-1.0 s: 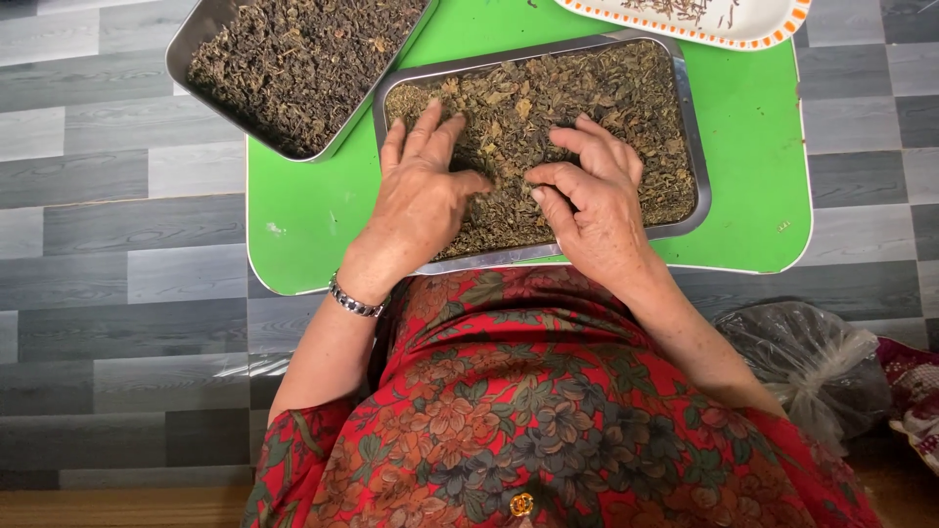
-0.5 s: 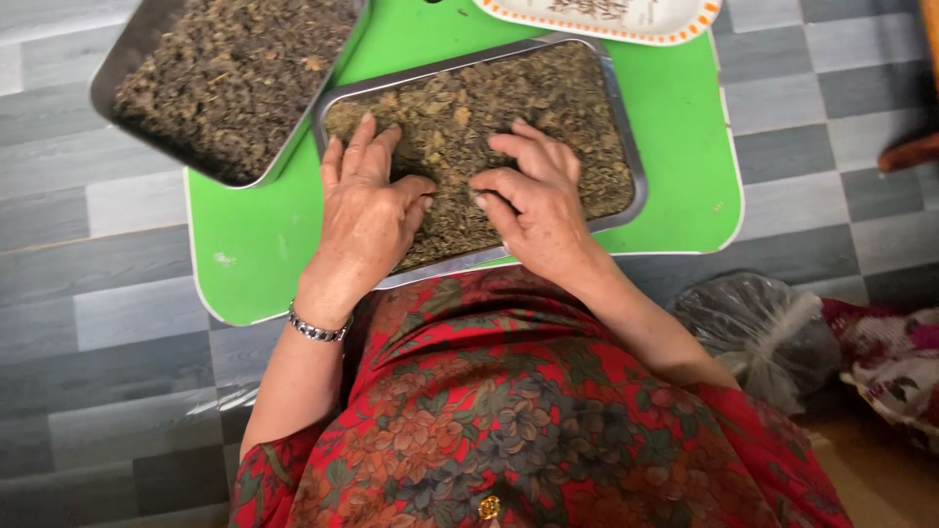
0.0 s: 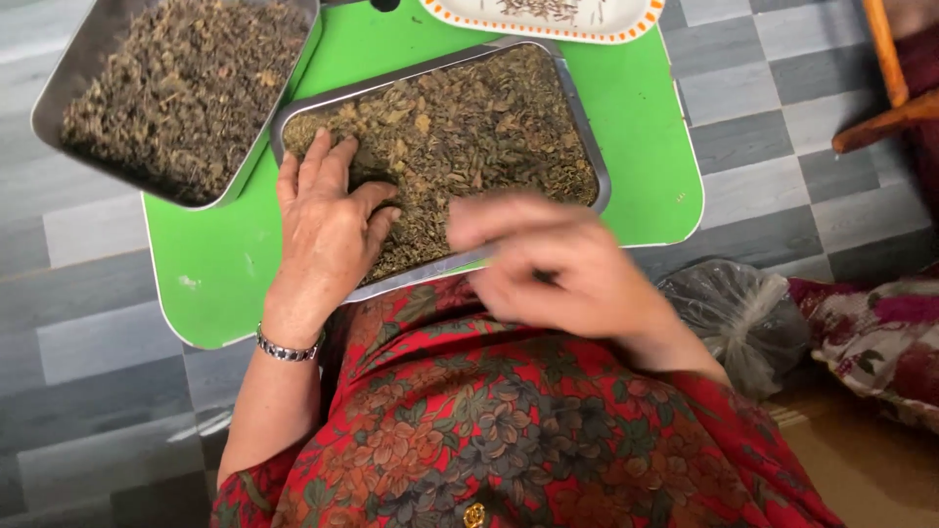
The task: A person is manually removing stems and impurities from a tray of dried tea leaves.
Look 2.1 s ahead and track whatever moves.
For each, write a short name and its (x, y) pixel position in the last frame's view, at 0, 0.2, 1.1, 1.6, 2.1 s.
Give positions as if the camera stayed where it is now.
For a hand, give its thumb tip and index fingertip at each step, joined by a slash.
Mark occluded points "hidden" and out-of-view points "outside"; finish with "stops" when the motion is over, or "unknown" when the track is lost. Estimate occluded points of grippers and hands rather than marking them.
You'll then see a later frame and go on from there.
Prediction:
left hand: (393, 216)/(390, 197) (377, 224)/(374, 204) (367, 222)/(361, 198) (368, 211)/(366, 209) (393, 217)/(398, 226)
right hand: (495, 306)/(493, 306) (480, 366)/(488, 360) (516, 382)/(545, 351) (658, 426)/(642, 362) (415, 220)/(408, 211)

